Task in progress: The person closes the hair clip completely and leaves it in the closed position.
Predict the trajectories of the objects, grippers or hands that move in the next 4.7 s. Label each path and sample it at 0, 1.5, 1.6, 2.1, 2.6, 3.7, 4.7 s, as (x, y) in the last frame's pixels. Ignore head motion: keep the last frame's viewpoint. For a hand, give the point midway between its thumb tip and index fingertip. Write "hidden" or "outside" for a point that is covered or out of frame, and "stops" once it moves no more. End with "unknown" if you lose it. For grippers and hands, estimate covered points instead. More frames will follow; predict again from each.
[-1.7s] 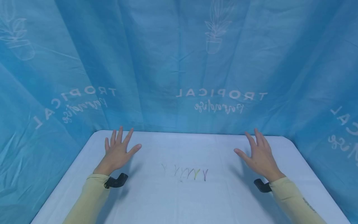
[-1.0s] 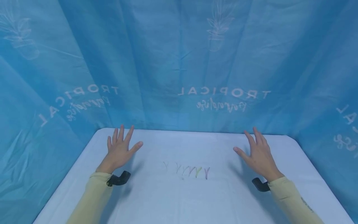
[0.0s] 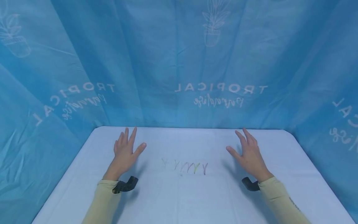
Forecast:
left hand: (141, 136) (187, 154) (189, 155) (200, 160) (205, 167) (205, 175) (204, 173)
right hand: (233, 140) (211, 155) (210, 156) (209, 159) (208, 161) (207, 164) (207, 165)

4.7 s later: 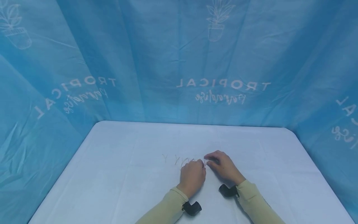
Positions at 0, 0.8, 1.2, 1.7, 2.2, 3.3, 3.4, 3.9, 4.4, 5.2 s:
pink hair clip: (204, 165) (203, 162) (203, 161) (202, 159) (202, 158) stops
left hand: (204, 169) (201, 164) (199, 162) (198, 159) (198, 158) (201, 157) stops

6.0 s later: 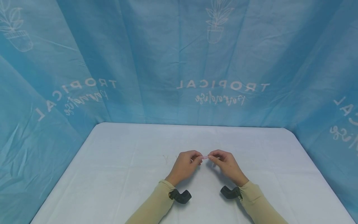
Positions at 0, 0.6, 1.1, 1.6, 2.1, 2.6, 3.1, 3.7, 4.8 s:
pink hair clip: (205, 157) (206, 158) (207, 158) (207, 157) (208, 158) (209, 158) (209, 159) (210, 162) (211, 164)
left hand: (204, 158) (205, 159) (206, 160) (206, 160) (207, 160) (208, 161) (210, 163) (210, 165) (210, 168)

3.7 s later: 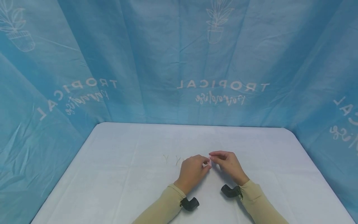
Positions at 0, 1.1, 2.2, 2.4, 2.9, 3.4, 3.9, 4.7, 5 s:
left hand: (210, 165) (210, 167) (210, 168) (210, 168) (204, 164) (195, 163) (195, 165) (196, 167) (196, 168)
right hand: (210, 156) (212, 158) (212, 159) (213, 159) (213, 158) (212, 156) (205, 156) (202, 159) (202, 160)

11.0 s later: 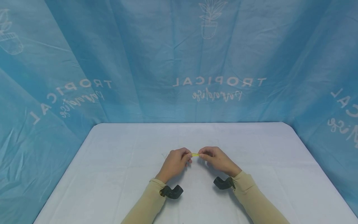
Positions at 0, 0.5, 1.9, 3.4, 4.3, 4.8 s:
yellow hair clip: (195, 155) (196, 156) (196, 155) (200, 157) stops
left hand: (192, 156) (193, 157) (193, 157) (199, 161) (200, 161) (202, 161)

